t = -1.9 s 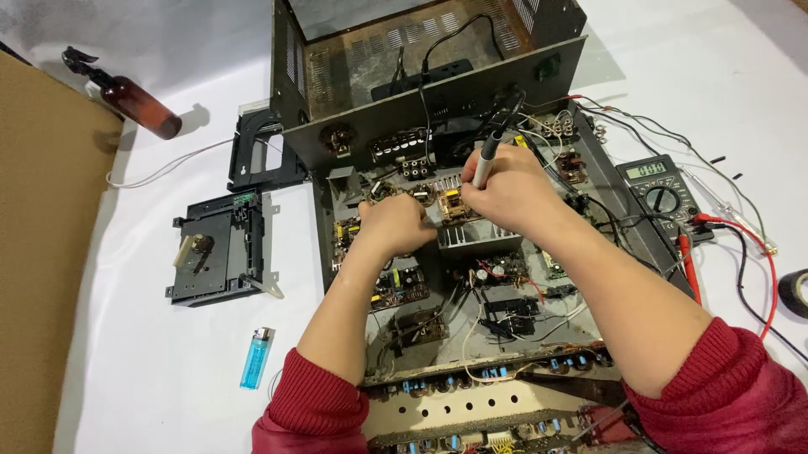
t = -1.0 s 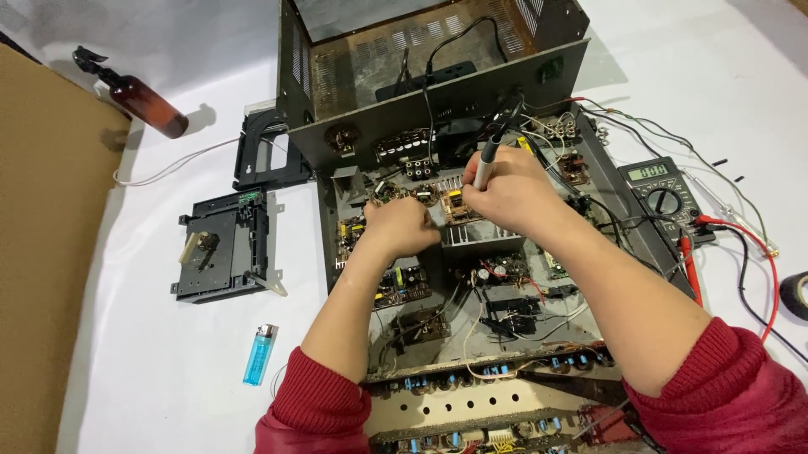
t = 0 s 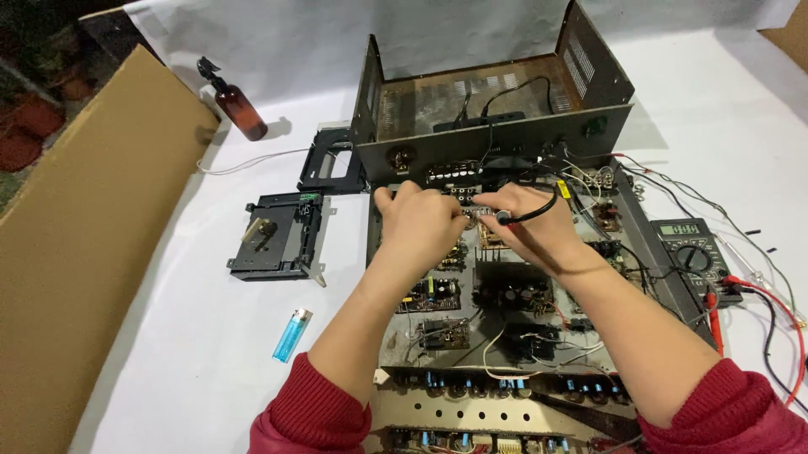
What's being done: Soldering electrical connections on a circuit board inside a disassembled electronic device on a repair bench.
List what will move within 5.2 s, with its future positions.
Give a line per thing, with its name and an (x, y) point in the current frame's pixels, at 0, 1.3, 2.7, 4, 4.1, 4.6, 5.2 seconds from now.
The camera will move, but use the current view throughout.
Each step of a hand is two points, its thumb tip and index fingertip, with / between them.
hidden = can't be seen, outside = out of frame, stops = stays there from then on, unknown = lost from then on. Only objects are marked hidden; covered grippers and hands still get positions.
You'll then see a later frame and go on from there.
white and grey soldering iron: (496, 217) (549, 176) (513, 216) (491, 249) stops
thin solder wire with small yellow spool: hidden (340, 277) (353, 316) (373, 321) stops
left hand: (458, 219)/(456, 225) (359, 280)/(363, 281) (365, 320)/(368, 323) (391, 322)/(387, 335) stops
right hand: (489, 212)/(479, 202) (511, 183)/(516, 187) (472, 227)/(483, 232) (465, 278)/(465, 270) stops

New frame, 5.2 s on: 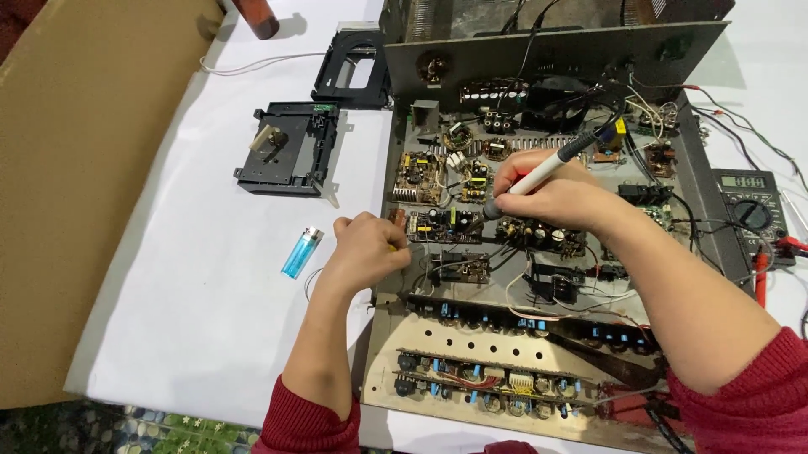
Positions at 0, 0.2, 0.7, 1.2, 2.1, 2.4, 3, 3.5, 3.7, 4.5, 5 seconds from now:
white and grey soldering iron: (534, 177) (542, 171) (535, 177) (531, 179) (531, 181) (529, 183) (535, 180) (534, 181) (530, 182) (554, 161) (521, 187)
thin solder wire with small yellow spool: (393, 246) (391, 244) (394, 248) (393, 248) (392, 253) (393, 253) (395, 250) (394, 251) (395, 251) (372, 250) (388, 251)
left hand: (407, 252)/(404, 263) (411, 249)/(407, 262) (408, 255)/(405, 263) (410, 255)/(405, 265) (406, 261)/(405, 270) (406, 258)/(405, 268) (414, 254)/(408, 264) (413, 256)/(407, 266) (412, 257)/(406, 268) (386, 256)/(384, 266) (380, 258)/(384, 265)
right hand: (497, 207)/(501, 202) (505, 199)/(507, 191) (500, 206)/(503, 202) (494, 209)/(497, 204) (496, 208)/(496, 204) (492, 210)/(493, 206) (499, 206)/(502, 204) (494, 207)/(500, 204) (493, 209)/(496, 207) (505, 189)/(509, 185) (482, 214)/(486, 204)

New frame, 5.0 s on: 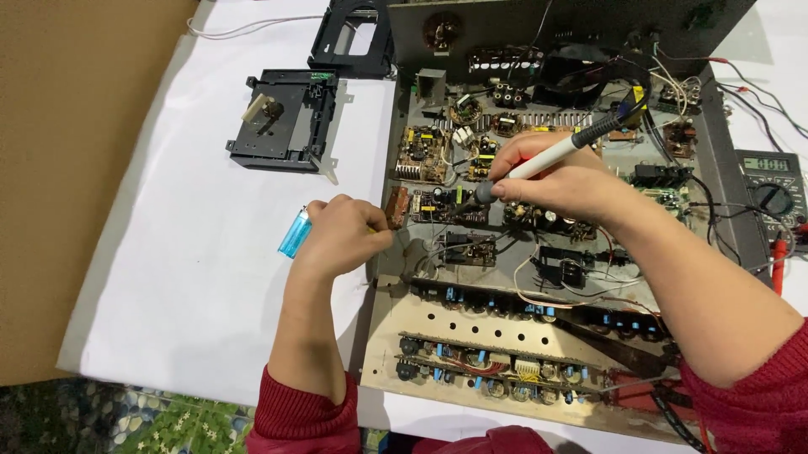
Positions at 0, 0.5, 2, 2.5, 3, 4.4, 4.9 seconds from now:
white and grey soldering iron: (535, 164) (530, 169) (522, 178) (554, 143) (579, 118) (516, 171) (513, 172)
thin solder wire with small yellow spool: (390, 231) (390, 233) (381, 234) (378, 218) (383, 175) (393, 184) (398, 186)
left hand: (382, 238)/(387, 245) (386, 239)/(386, 246) (372, 240)/(370, 251) (376, 221)/(375, 232) (373, 181)/(374, 187) (377, 190)/(381, 196) (388, 189)/(386, 194)
right hand: (493, 193)/(497, 182) (487, 195)/(490, 185) (482, 207)/(482, 196) (506, 167)/(506, 155) (525, 138)/(536, 115) (488, 177)/(483, 165) (487, 178)/(478, 169)

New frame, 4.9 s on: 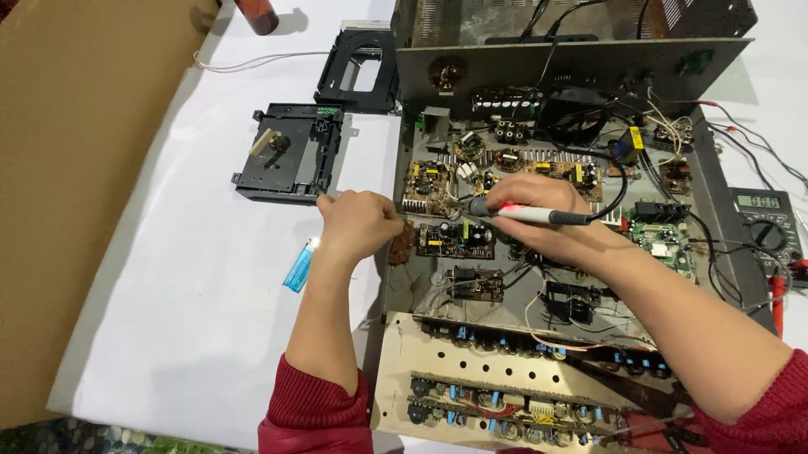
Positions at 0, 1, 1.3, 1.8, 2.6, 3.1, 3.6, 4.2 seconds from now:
white and grey soldering iron: (520, 212) (544, 195) (561, 184) (550, 191) (574, 197) (558, 205) (554, 207) (572, 193)
left hand: (395, 225)/(393, 228) (392, 211)/(391, 232) (387, 215)/(377, 240) (384, 233)/(382, 239) (418, 252)/(415, 266) (415, 255)/(410, 269) (412, 257)/(410, 268) (415, 250)/(412, 264)
right hand: (495, 217)/(486, 208) (507, 202)/(501, 197) (510, 195)/(516, 187) (505, 205)/(510, 192) (529, 216)/(538, 213) (523, 223)/(526, 221) (518, 221)/(523, 220) (533, 211)/(539, 210)

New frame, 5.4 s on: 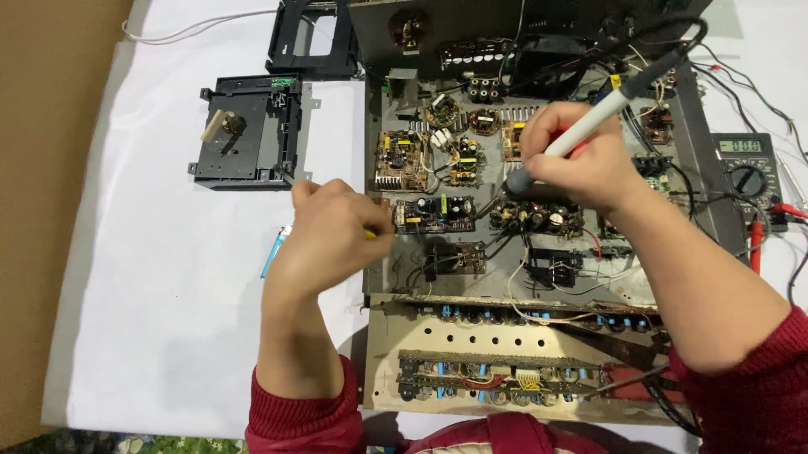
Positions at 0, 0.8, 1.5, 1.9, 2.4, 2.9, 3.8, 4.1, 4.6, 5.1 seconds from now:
white and grey soldering iron: (574, 135) (592, 248) (597, 234) (617, 178) (524, 179) (532, 177) (536, 175) (536, 175) (565, 155) (725, 150)
left hand: (389, 231)/(385, 248) (406, 260)/(404, 285) (390, 291)/(395, 316) (395, 213)/(384, 241) (399, 238)/(405, 243) (397, 236)/(402, 244) (391, 229)/(394, 244) (392, 222)/(393, 245) (396, 224)/(391, 237) (502, 192)/(481, 214)
right hand: (521, 165)/(536, 163) (538, 261)/(545, 252) (544, 252)/(549, 245) (560, 202)/(567, 196) (494, 210)/(491, 200) (500, 205)/(500, 199) (501, 202)/(504, 195) (503, 202)/(505, 196) (519, 187)/(523, 178) (662, 177)/(663, 180)

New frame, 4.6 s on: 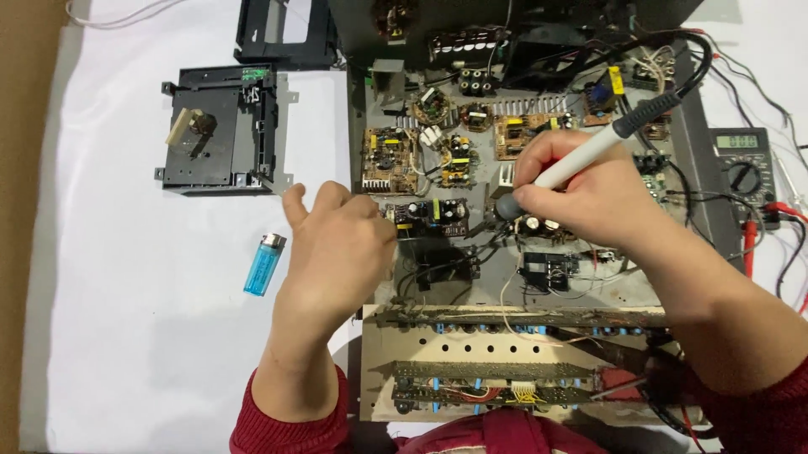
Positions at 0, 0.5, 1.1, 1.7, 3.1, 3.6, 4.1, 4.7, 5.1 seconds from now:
white and grey soldering iron: (568, 164) (737, 159) (759, 156) (719, 160) (799, 129) (806, 130) (806, 136) (781, 167) (770, 169)
left hand: (388, 234)/(383, 248) (502, 205)/(479, 227) (536, 199)/(527, 206) (525, 197)/(517, 208) (598, 184)/(587, 185) (607, 185)/(597, 189) (598, 187)/(588, 195) (598, 196)/(586, 208) (594, 199)/(583, 209)
right hand: (519, 197)/(523, 188) (669, 186)/(669, 189) (702, 173)/(706, 162) (672, 182)/(668, 169) (737, 159)/(748, 135) (735, 159)/(749, 137) (738, 158)/(755, 140) (726, 182)/(743, 177) (718, 181)/(732, 178)

